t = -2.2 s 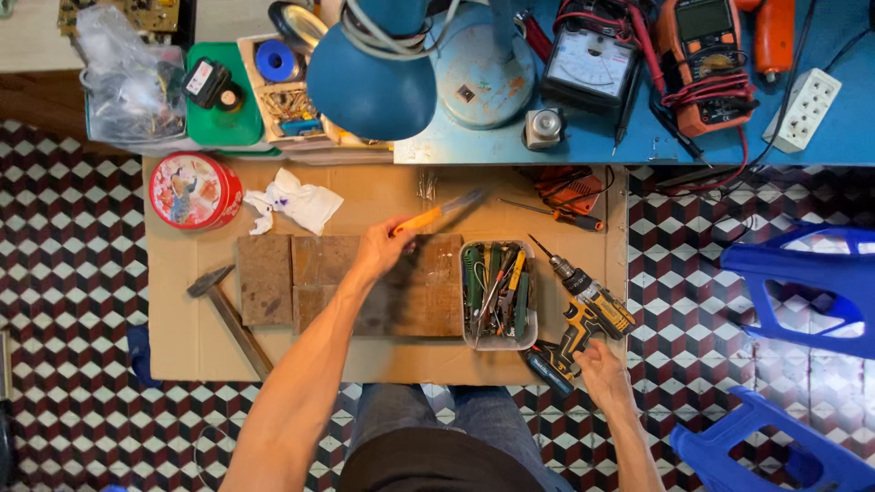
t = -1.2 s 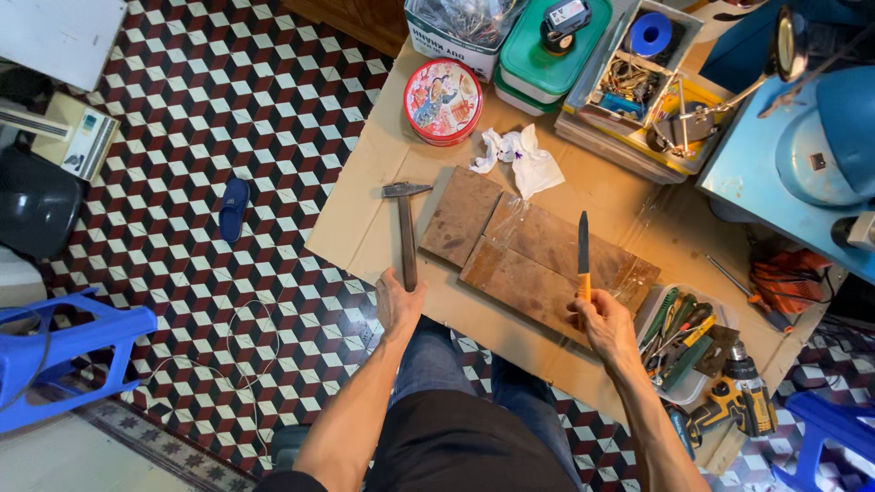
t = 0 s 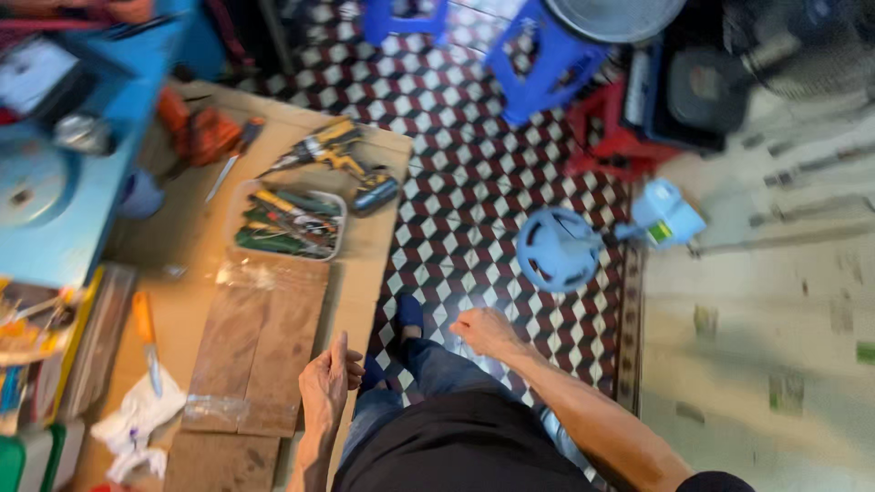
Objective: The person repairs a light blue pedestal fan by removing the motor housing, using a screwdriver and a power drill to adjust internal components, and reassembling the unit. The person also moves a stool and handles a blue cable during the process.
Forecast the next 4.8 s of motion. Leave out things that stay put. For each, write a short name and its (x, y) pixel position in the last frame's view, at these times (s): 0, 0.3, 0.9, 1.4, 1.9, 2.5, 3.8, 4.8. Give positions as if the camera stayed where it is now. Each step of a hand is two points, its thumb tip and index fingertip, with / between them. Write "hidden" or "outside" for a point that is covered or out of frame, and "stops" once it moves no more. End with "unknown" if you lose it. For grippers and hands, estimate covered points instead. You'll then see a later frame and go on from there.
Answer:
light blue pedestal fan: (608, 235) (608, 235) (608, 235) (605, 235) (637, 220) (641, 218) (579, 312) outside
left hand: (341, 341)/(356, 361) (404, 329)/(399, 362) (526, 302)/(510, 318) (559, 304)/(545, 315) (541, 280)/(530, 291) (522, 328)/(513, 338) (564, 328)/(585, 299) outside
right hand: (451, 322)/(461, 335) (527, 378)/(516, 396) (660, 259)/(659, 260) (676, 219)/(671, 212) (731, 314)/(721, 313) (672, 220)/(703, 196) (770, 291)/(700, 224) (409, 339)/(394, 336)

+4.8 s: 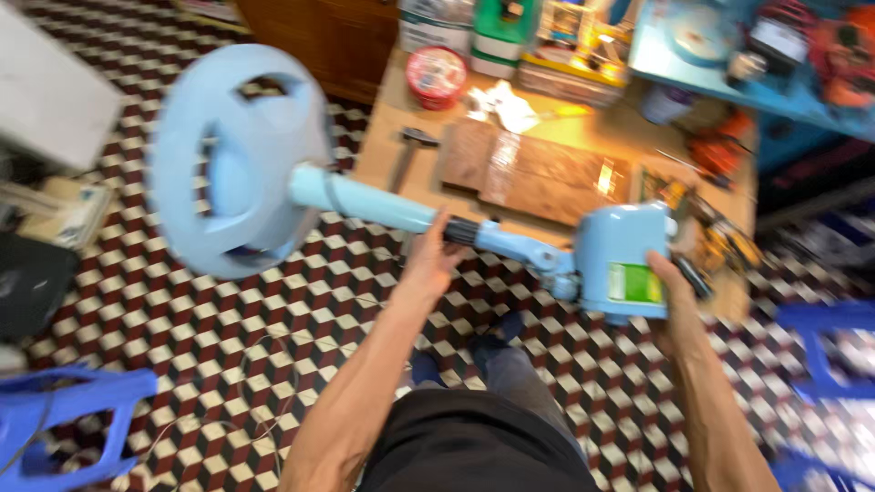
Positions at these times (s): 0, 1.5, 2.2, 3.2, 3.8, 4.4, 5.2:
light blue pedestal fan: (431, 223) (456, 162) (468, 146) stops
left hand: (447, 211)/(455, 217) (473, 153)/(468, 171) (366, 244)/(387, 241) (442, 154)/(459, 169) outside outside outside
right hand: (650, 258)/(627, 255) (607, 165)/(625, 162) (440, 221)/(440, 220) (496, 168)/(510, 149) (536, 187)/(546, 184) (535, 105)/(540, 106) (568, 1)/outside

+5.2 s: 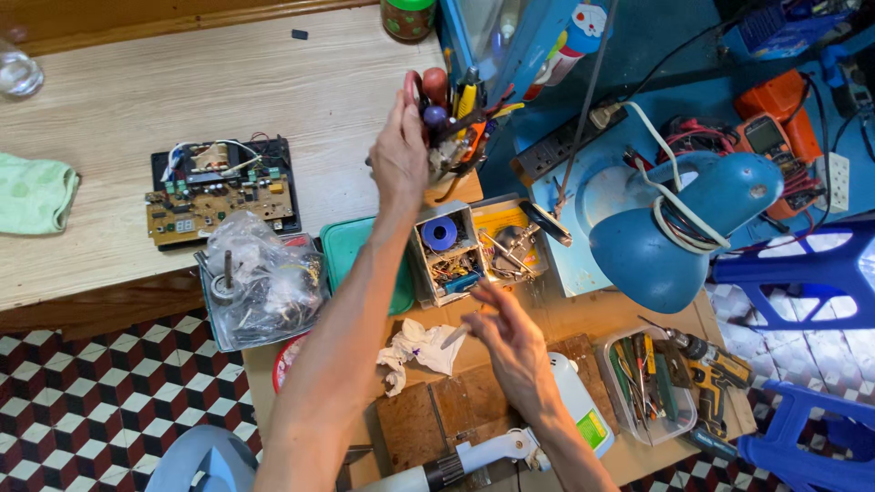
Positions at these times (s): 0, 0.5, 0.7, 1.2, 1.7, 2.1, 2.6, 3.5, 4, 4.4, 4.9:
light blue pedestal fan: (431, 474) (431, 474) (431, 474) (431, 474) (431, 474) (431, 474) (431, 474) (431, 474) (431, 474) (423, 471) (424, 454)
orange-handled paintbrush: hidden hidden hidden hidden hidden (463, 168) (480, 162) outside outside outside outside
left hand: (410, 109)/(402, 92) (351, 167)/(343, 149) (366, 155)/(359, 131) (397, 162)/(405, 125) (412, 172)/(389, 138) (405, 183)/(384, 139) (405, 191)/(377, 149) (553, 467)/(558, 465) outside (449, 488)/(439, 443) (460, 482)/(442, 443)
right hand: (478, 320)/(483, 284) (480, 214)/(489, 191) (473, 211)/(484, 189) (450, 190)/(448, 167) (465, 158)/(464, 133) (474, 173)/(481, 163) (479, 170)/(498, 149) outside outside outside outside

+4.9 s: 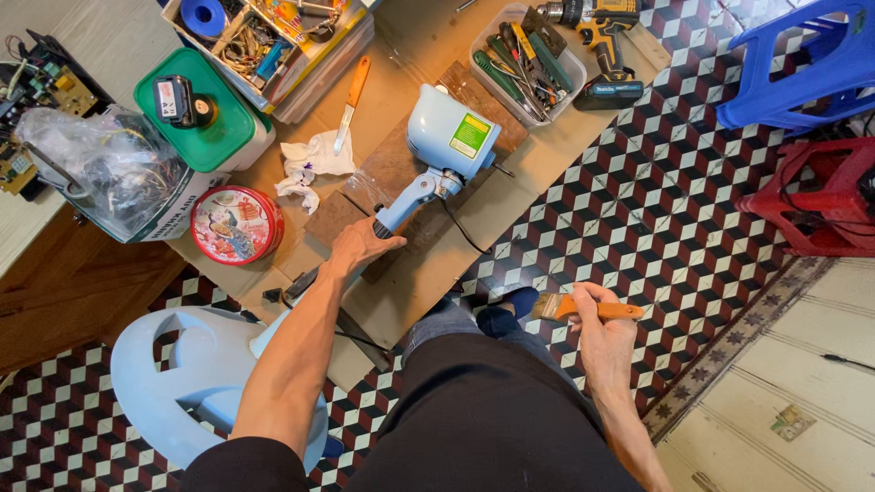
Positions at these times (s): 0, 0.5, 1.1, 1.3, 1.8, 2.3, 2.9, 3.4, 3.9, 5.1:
light blue pedestal fan: (366, 241) (396, 231) (462, 219) (449, 205) (458, 136) (504, 94) hidden hidden hidden hidden
orange-handled paintbrush: (585, 309) (589, 311) (725, 310) (753, 306) (677, 229) (747, 186) outside outside (805, 128) hidden
blue plastic stool: (800, 67) (800, 67) (800, 67) (800, 67) (800, 67) (800, 67) (800, 67) (800, 67) (800, 67) (754, 174)
round wire fan grille with blades: hidden outside outside outside outside outside outside outside outside (827, 110)
left hand: (402, 243)/(383, 229) (393, 251)/(380, 241) (436, 227)/(418, 220) (453, 224)/(434, 217) (468, 175)/(450, 168) (513, 126)/(490, 113) outside outside outside (768, 2)/(783, 1)
right hand: (580, 292)/(574, 288) (590, 295)/(579, 292) (744, 294)/(719, 291) (773, 288)/(743, 287) (688, 210)/(664, 212) (774, 158)/(744, 165) outside outside (836, 134)/(819, 116) (745, 167)/(733, 154)

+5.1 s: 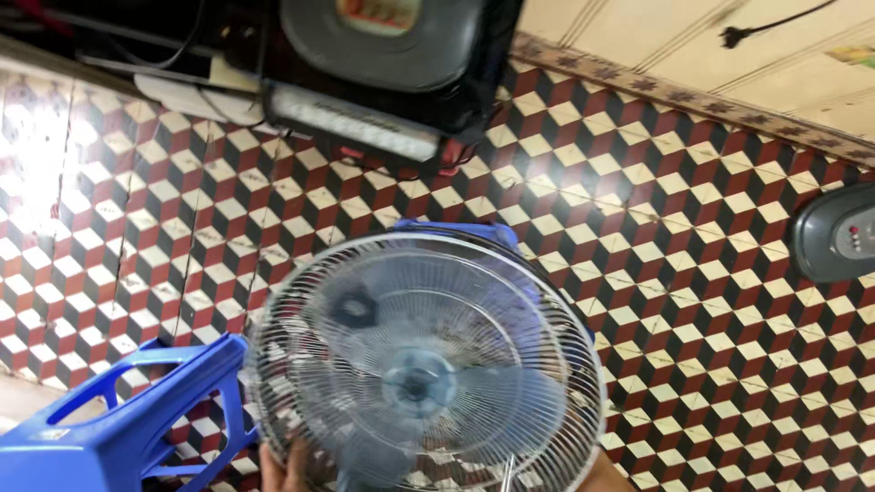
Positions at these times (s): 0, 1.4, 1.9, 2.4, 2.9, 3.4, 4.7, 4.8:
orange-handled paintbrush: hidden hidden (125, 485) (106, 431) (70, 403) (216, 465) outside outside
blue plastic stool: (116, 424) (116, 424) (116, 424) (105, 457) outside outside outside outside
blue plastic stool: (458, 253) (547, 208) hidden hidden hidden hidden hidden hidden
round wire fan grille with blades: (424, 376) (744, 103) hidden hidden hidden hidden hidden hidden
left hand: (298, 441)/(286, 427) (412, 404)/(411, 387) outside/(225, 486) outside/(174, 461) outside outside outside outside
right hand: (493, 334)/(478, 347) (528, 380)/(531, 362) outside/(128, 469) (105, 443)/(121, 428) (58, 425)/(81, 394) outside/(222, 456) outside outside

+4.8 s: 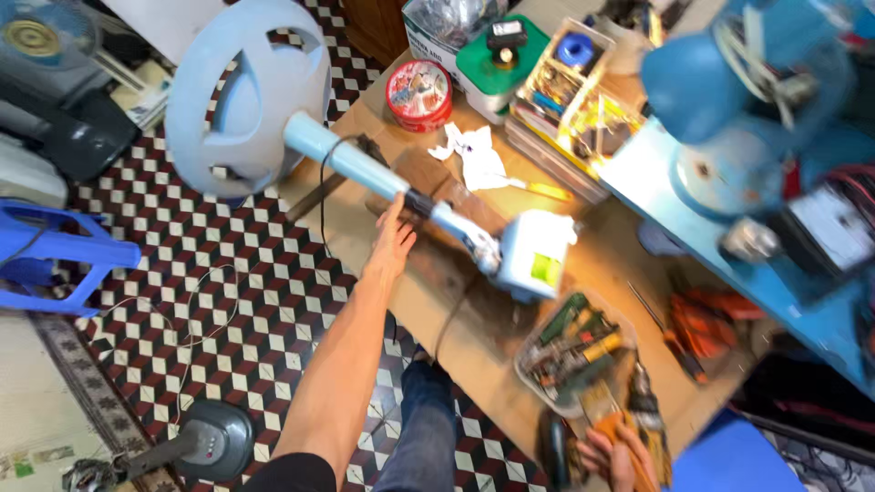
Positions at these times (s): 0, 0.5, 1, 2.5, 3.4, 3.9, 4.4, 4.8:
light blue pedestal fan: (403, 194) (415, 209) (397, 204) outside hidden hidden hidden hidden
orange-handled paintbrush: (618, 432) (539, 405) outside outside hidden hidden hidden hidden
left hand: (402, 194)/(403, 202) (407, 160)/(411, 174) (419, 173)/(425, 189) unknown
right hand: (621, 427)/(618, 414) (539, 402)/(541, 390) outside outside unknown

